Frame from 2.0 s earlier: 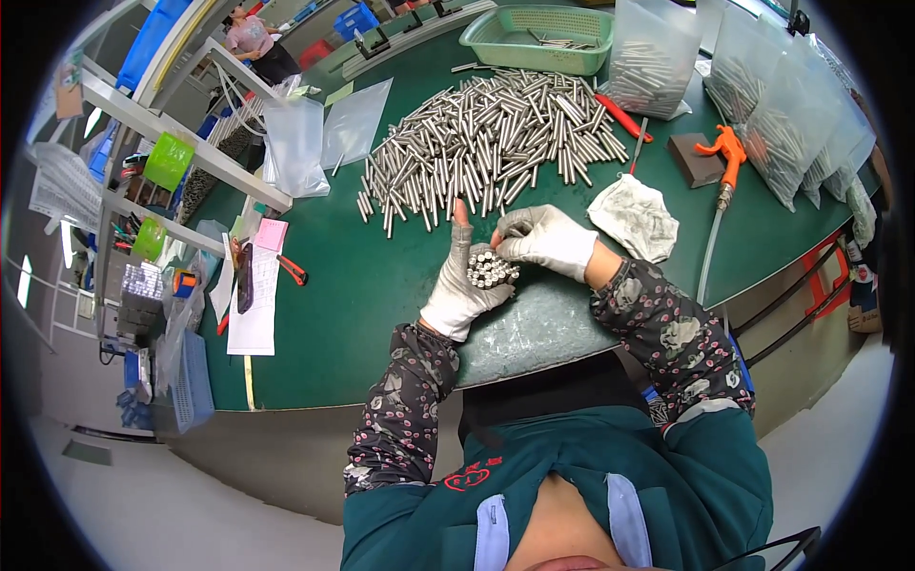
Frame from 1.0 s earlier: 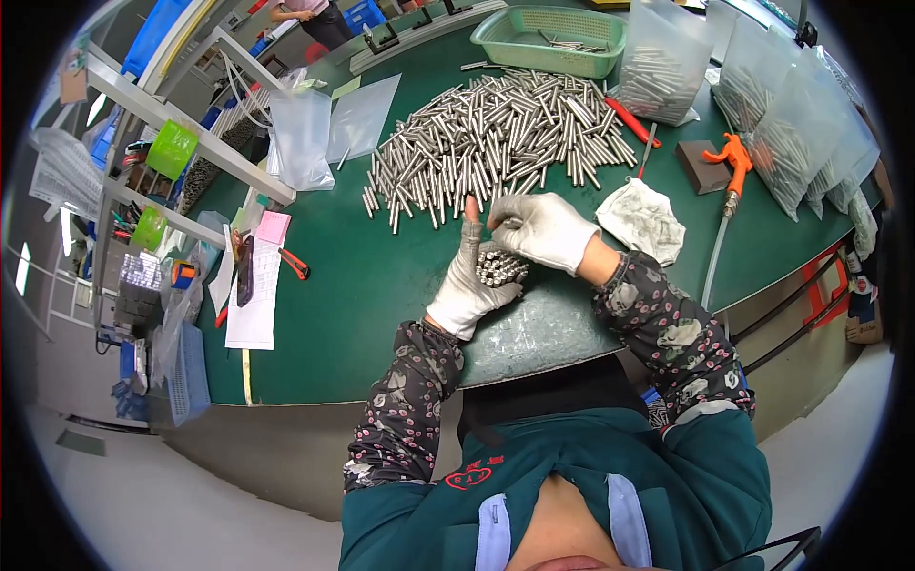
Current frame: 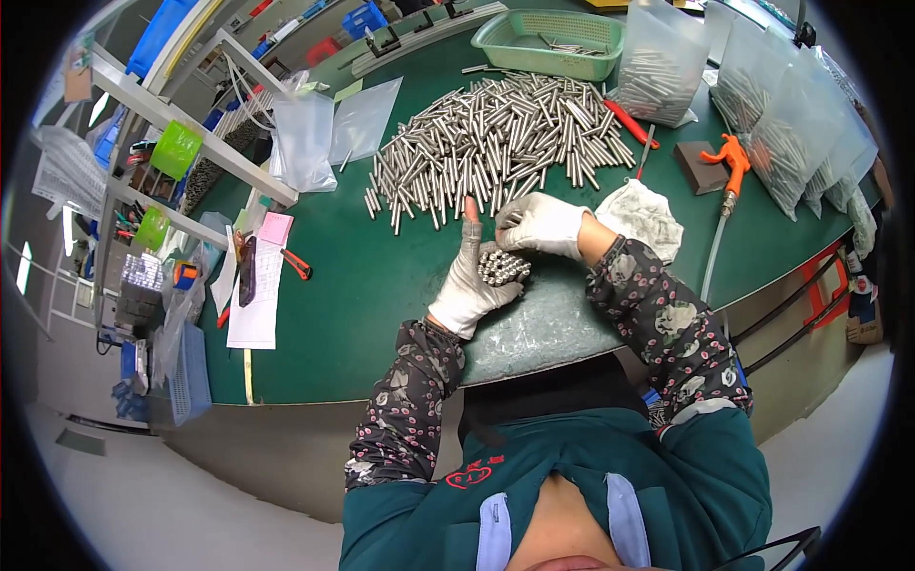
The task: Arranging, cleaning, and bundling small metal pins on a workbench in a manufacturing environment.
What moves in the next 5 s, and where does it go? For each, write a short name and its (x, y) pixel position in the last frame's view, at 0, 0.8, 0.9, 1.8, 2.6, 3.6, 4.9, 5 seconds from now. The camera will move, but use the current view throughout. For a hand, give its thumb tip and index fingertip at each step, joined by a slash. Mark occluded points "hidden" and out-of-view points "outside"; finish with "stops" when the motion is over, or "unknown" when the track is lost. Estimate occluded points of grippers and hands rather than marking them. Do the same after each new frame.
small handful of metal pins: hidden hidden hidden hidden (565, 187) (537, 241) (539, 253) (540, 253)
right hand: (498, 247)/(500, 242) (496, 233)/(491, 230) (502, 232)/(497, 230) (508, 256)/(491, 241) (553, 154)/(550, 166) (525, 258)/(519, 254) (520, 270)/(524, 263) (521, 269)/(524, 262)

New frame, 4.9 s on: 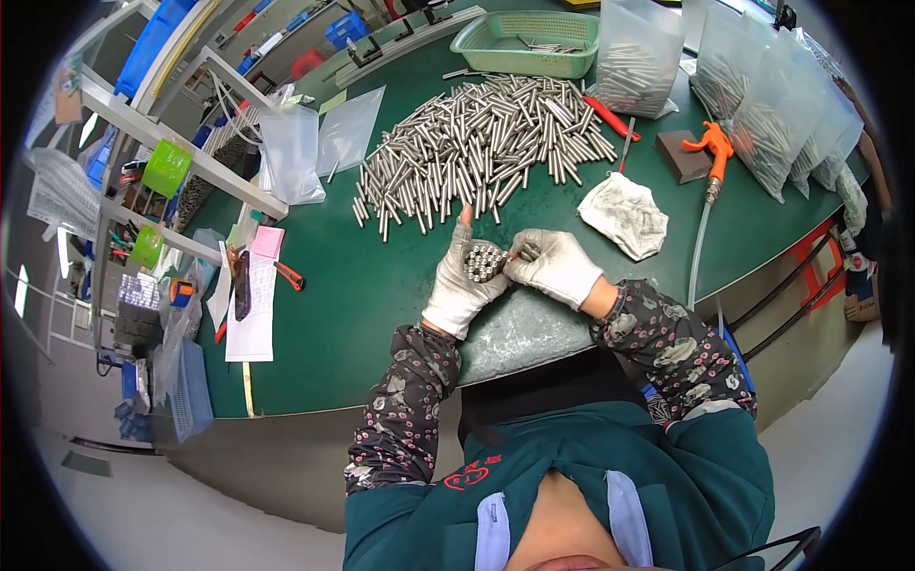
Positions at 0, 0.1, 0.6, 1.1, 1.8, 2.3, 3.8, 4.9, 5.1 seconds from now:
small handful of metal pins: (526, 251) (527, 251) (531, 252) (536, 244) (518, 246) (552, 202) (577, 221) (509, 263) (529, 238)
right hand: (507, 269)/(512, 262) (509, 268)/(512, 261) (513, 269)/(511, 262) (515, 257)/(514, 252) (502, 260)/(507, 249) (525, 212)/(527, 212) (560, 182)/(556, 182) (494, 269)/(494, 251) (504, 250)/(505, 238)

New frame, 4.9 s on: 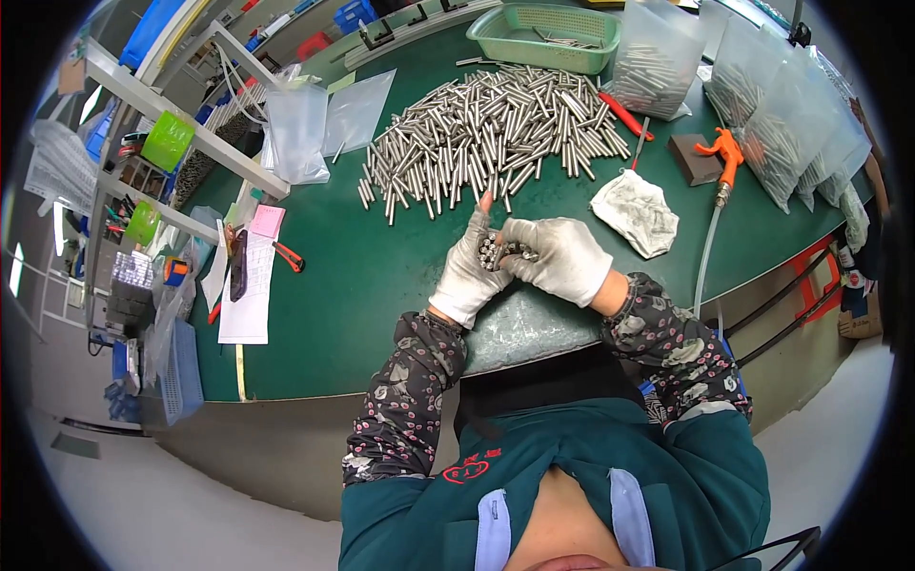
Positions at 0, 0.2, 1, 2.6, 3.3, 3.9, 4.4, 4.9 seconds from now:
bundle of metal pins: (492, 253) (494, 253) (498, 251) (505, 272) (477, 235) (478, 251) (438, 242) (488, 255)
small handful of metal pins: (520, 253) (543, 228) (564, 211) (549, 20) hidden hidden hidden hidden
left hand: (516, 267)/(484, 195) (515, 269)/(481, 194) (512, 272)/(471, 189) (521, 292)/(490, 210) (501, 256)/(458, 188) (500, 257)/(447, 199) (445, 232)/(403, 191) (506, 260)/(448, 194)
right hand: (505, 258)/(506, 240) (517, 239)/(519, 227) (544, 214)/(552, 210) (562, 20)/(561, 17) (501, 164)/(504, 177) (484, 211)/(453, 232) (486, 281)/(453, 243) (493, 216)/(466, 229)

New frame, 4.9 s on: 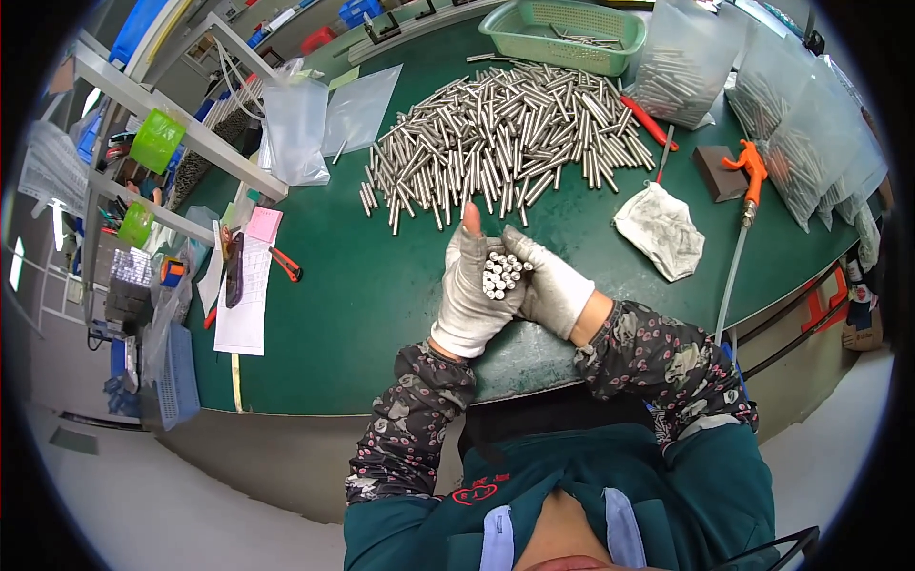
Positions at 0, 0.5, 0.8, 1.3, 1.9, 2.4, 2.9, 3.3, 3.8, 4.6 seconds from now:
bundle of metal pins: (502, 274) (513, 274) (513, 274) (500, 264) (461, 250) (473, 249) (477, 252) stops
left hand: (520, 278)/(460, 209) (536, 275)/(488, 213) (535, 275)/(504, 220) (521, 272)/(494, 234) (490, 259)/(458, 227) (499, 266)/(479, 230) (504, 266)/(481, 228) (506, 264)/(490, 226) (510, 265)/(490, 223) (503, 270)/(481, 225)
right hand: (507, 231)/(477, 244) (515, 236)/(495, 240) (511, 240)/(489, 239) (507, 227)/(476, 239) (497, 264)/(493, 241) (493, 255)/(490, 236) (501, 246)/(499, 224) (490, 245)/(491, 236) (499, 241)/(498, 232) (574, 69)/(569, 67)

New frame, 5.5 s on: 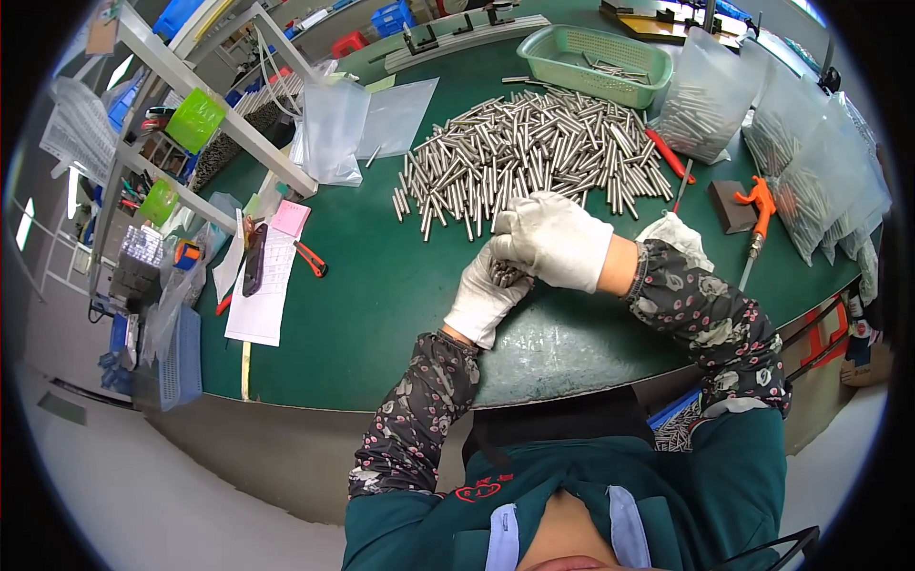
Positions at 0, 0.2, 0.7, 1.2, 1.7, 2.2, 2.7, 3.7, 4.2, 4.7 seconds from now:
single metal pin: hidden hidden (514, 229) (578, 88) hidden hidden hidden hidden hidden hidden
left hand: (530, 284)/(523, 245) (525, 282)/(512, 237) (528, 287)/(515, 243) (527, 293)/(510, 243) (522, 293)/(505, 242) (531, 283)/(517, 248) (531, 280)/(518, 249) (528, 286)/(511, 239) (523, 286)/(504, 240) (522, 277)/(503, 239)
right hand: (515, 261)/(508, 252) (513, 250)/(506, 241) (522, 240)/(517, 226) (590, 80)/(587, 75) (596, 84)/(591, 73) (510, 264)/(506, 255) (518, 239)/(515, 229) (571, 108)/(569, 107) (577, 123)/(570, 112) (512, 244)/(509, 245)

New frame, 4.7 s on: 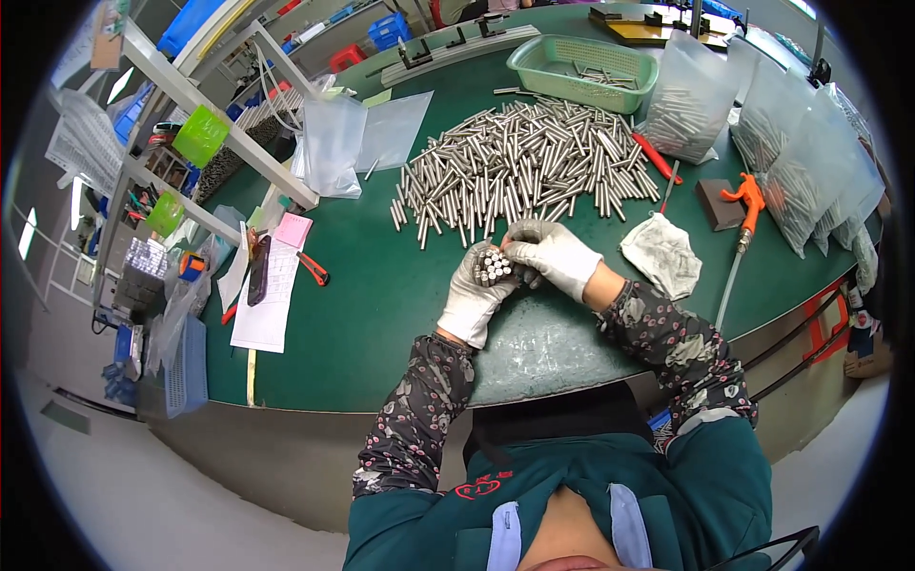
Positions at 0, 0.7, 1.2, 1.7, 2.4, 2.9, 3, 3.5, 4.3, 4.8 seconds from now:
bundle of metal pins: (493, 266) (492, 265) (494, 265) (493, 266) (488, 268) (488, 267) (488, 267) (510, 290) (524, 279) (510, 274)
left hand: (516, 281)/(497, 246) (516, 284)/(502, 248) (517, 282)/(504, 250) (516, 285)/(502, 254) (514, 283)/(494, 249) (519, 280)/(500, 251) (520, 280)/(500, 251) (532, 307)/(518, 264) (532, 294)/(523, 246) (528, 287)/(513, 252)
right hand: (505, 249)/(502, 251) (506, 247)/(501, 251) (508, 245)/(504, 251) (508, 246)/(502, 251) (507, 256)/(502, 257) (505, 254)/(501, 256) (507, 253)/(501, 256) (526, 278)/(519, 268) (666, 180)/(676, 168) (630, 171)/(619, 142)

